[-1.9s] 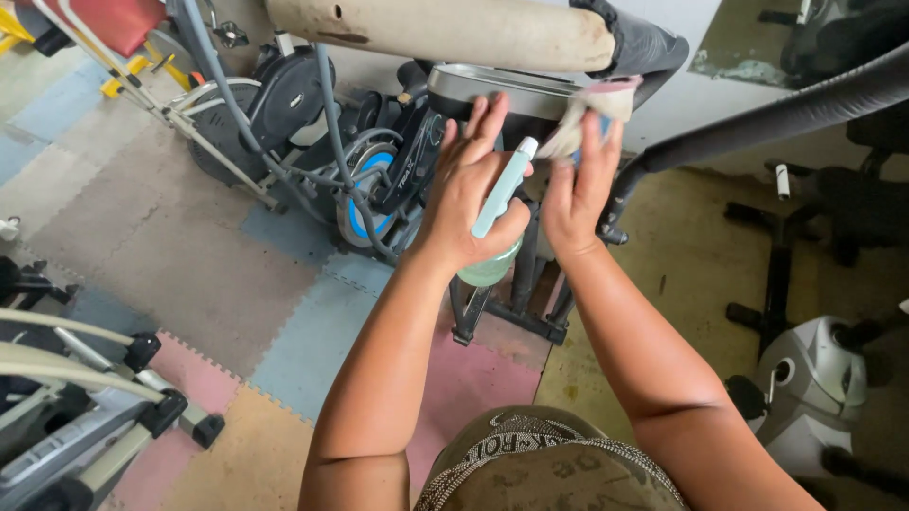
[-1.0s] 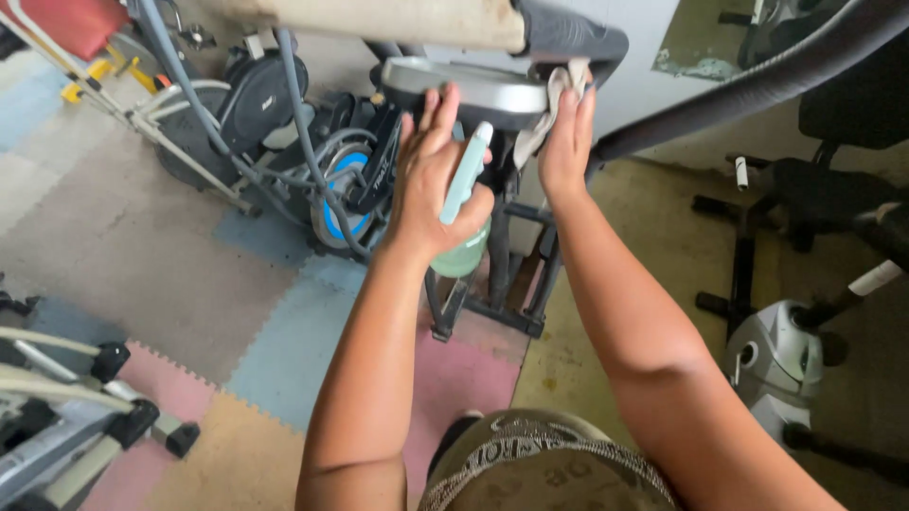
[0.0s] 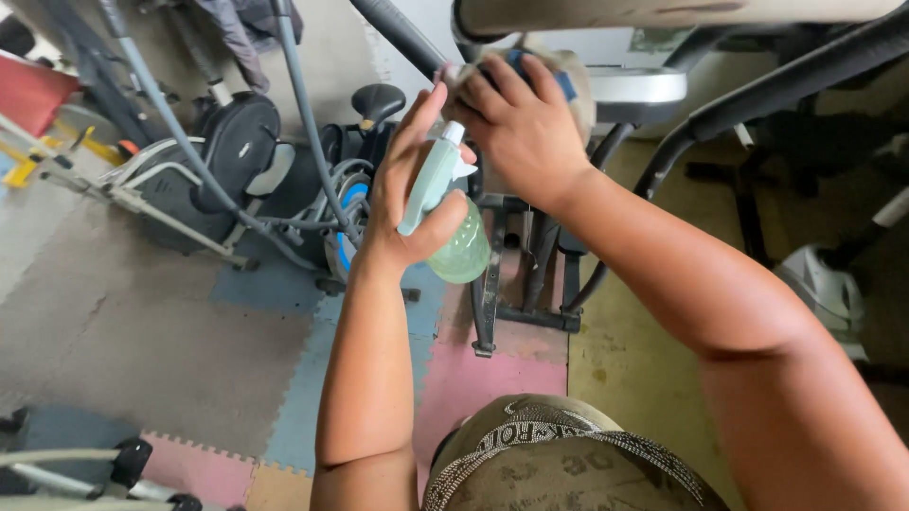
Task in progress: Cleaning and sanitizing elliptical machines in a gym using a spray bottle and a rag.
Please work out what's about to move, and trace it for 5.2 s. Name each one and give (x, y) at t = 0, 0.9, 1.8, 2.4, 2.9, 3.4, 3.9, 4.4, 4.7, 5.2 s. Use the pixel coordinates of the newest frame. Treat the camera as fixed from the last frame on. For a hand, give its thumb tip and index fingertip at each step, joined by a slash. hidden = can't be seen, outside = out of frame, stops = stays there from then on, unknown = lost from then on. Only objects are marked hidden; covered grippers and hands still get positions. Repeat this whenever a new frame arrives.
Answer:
green spray bottle: (452, 224) (516, 230) (517, 216) (505, 225) (507, 232) (516, 224) (521, 212) (533, 216) (590, 185) (613, 140)
beige rag with blue sponge: (528, 85) (657, 90) (778, 117) (620, 161) (580, 138) (642, 113) (645, 61) (693, 73) outside outside
left hand: (452, 193)/(460, 164) (530, 199)/(548, 174) (539, 187)/(560, 167) (524, 203)/(542, 181) (526, 206)/(544, 185) (536, 202)/(551, 182) (529, 186)/(540, 154) (547, 186)/(561, 155) (612, 137)/(636, 97) (653, 84)/(680, 37)
right hand: (485, 134)/(460, 104) (600, 126)/(583, 99) (734, 159)/(764, 116) (585, 200)/(614, 164) (563, 196)/(562, 155) (623, 148)/(642, 104) (616, 129)/(609, 84) (694, 121)/(727, 70) (707, 4)/outside (691, 8)/outside

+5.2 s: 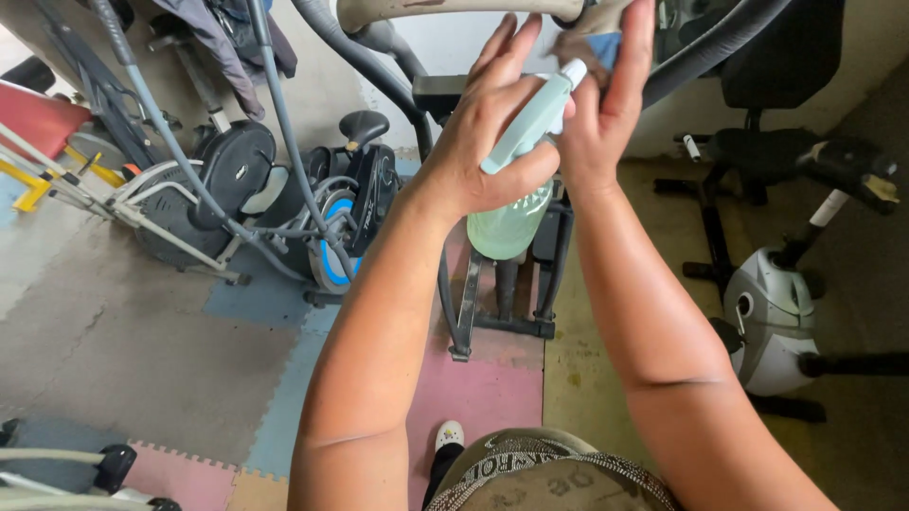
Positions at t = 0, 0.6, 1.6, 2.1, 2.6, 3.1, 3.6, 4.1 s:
green spray bottle: (511, 190) (499, 202) (468, 206) (422, 220) (433, 216) (425, 233) (426, 235) (529, 283)
beige rag with blue sponge: (596, 40) (615, 33) (614, 25) (462, 28) (532, 49) (565, 58) (601, 153) (737, 259)
left hand: (540, 142)/(558, 103) (518, 162)/(537, 124) (476, 172)/(498, 141) (433, 183)/(447, 155) (457, 182)/(471, 151) (449, 197)/(462, 175) (452, 208)/(480, 187) (557, 261)/(588, 256)
right hand: (592, 72)/(631, 10) (590, 72)/(639, 25) (609, 37)/outside (578, 29)/(549, 8) unknown

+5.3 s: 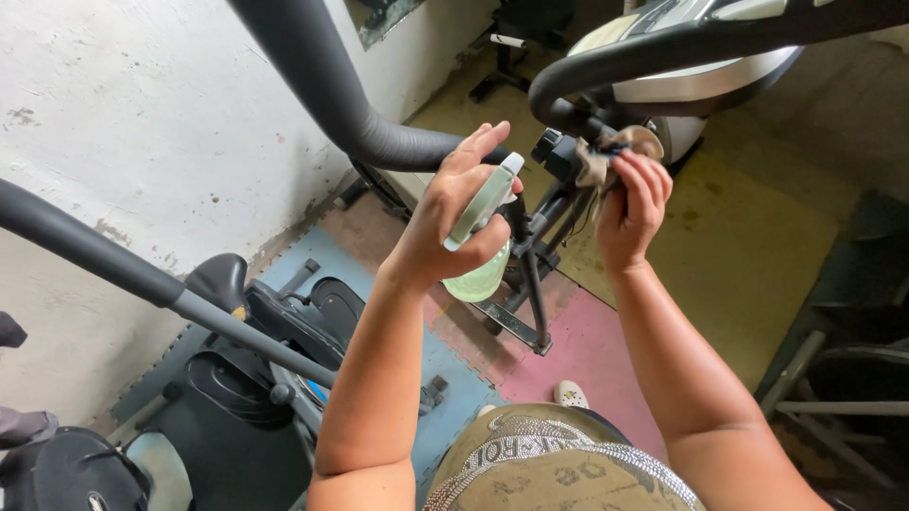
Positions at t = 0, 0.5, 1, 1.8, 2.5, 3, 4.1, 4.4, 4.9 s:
green spray bottle: (480, 250) (468, 245) (382, 244) (380, 350) (381, 363) (382, 366) (390, 362) (411, 363) (445, 287)
beige rag with blue sponge: (614, 153) (605, 169) (512, 122) (427, 185) (367, 229) (405, 270) (378, 292) (445, 270) (469, 152)
left hand: (492, 217)/(510, 188) (483, 214)/(497, 186) (403, 218)/(399, 179) (379, 320)/(367, 297) (377, 331)/(365, 309) (375, 338)/(363, 320) (387, 335)/(377, 314) (404, 329)/(395, 308) (441, 258)/(428, 239)
right hand: (613, 183)/(608, 160) (596, 188)/(592, 168) (515, 165)/(509, 132) (331, 248)/(348, 240) (394, 259)/(373, 242) (410, 247)/(396, 246) (417, 308)/(390, 293) (460, 272)/(450, 262) (459, 169)/(463, 145)

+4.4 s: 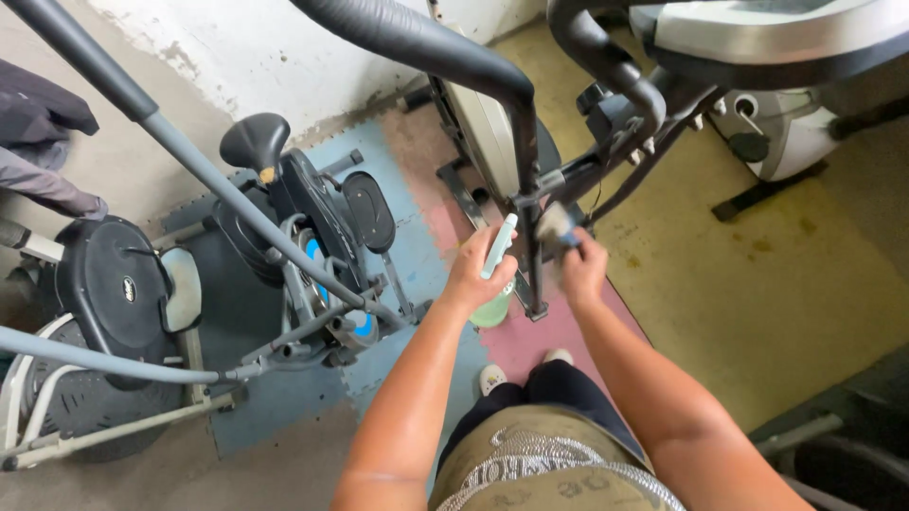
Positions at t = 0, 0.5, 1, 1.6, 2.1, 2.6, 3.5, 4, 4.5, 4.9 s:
green spray bottle: (494, 287) (570, 238) (558, 231) (403, 204) (365, 210) (332, 204) (348, 165) (329, 134) (338, 155) (380, 165)
beige rag with blue sponge: (557, 227) (663, 127) (621, 138) (446, 61) (446, 90) (470, 121) (445, 66) outside (517, 56) outside
left hand: (508, 253)/(510, 229) (583, 209)/(583, 184) (572, 196)/(570, 166) (410, 163)/(400, 133) (377, 174)/(373, 141) (346, 168)/(346, 131) (353, 89)/(348, 74) (331, 77)/(311, 52) (351, 104)/(342, 67) (398, 105)/(396, 77)
right hand: (569, 238)/(566, 223) (641, 138)/(662, 116) (617, 133)/(628, 120) (445, 108)/(451, 64) (447, 120)/(470, 74) (469, 135)/(489, 97) (454, 66)/(466, 10) outside (520, 78)/(539, 24) outside

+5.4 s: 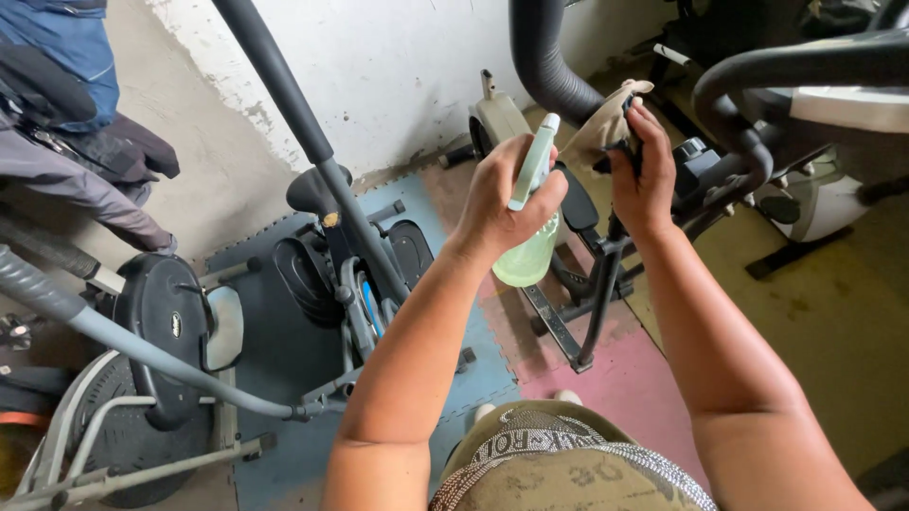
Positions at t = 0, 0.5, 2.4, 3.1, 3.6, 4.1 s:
green spray bottle: (528, 224) (525, 196) (417, 57) outside (393, 22) (456, 158)
beige rag with blue sponge: (608, 125) (542, 36) outside hidden hidden hidden
left hand: (552, 172)/(546, 154) (558, 145)/(543, 114) outside outside outside (465, 52)/(452, 35)
right hand: (613, 147)/(627, 111) (566, 37)/outside outside outside outside outside

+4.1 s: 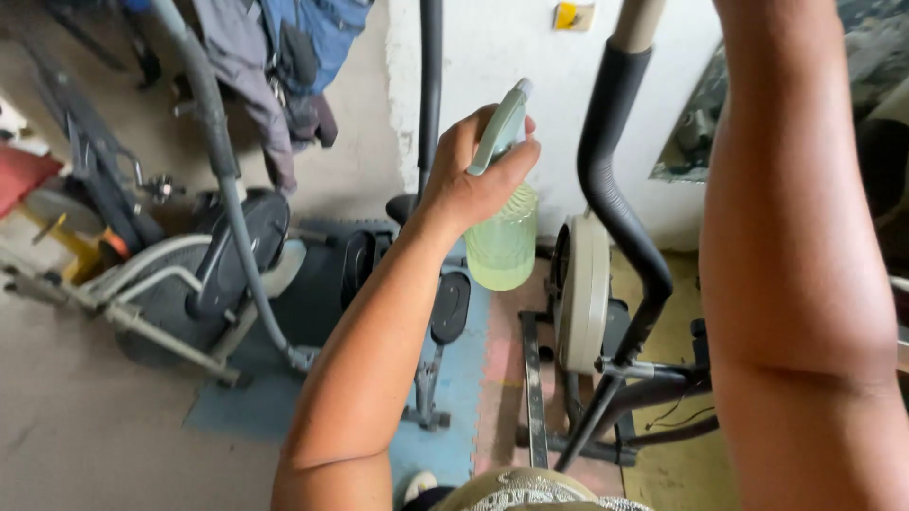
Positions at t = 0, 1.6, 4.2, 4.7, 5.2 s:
green spray bottle: (501, 213) (400, 222) (352, 188) (353, 201) (350, 235)
left hand: (532, 144)/(530, 131) (428, 164)/(430, 150) (373, 107)/(361, 102) (368, 131)/(359, 122) (367, 174)/(361, 162)

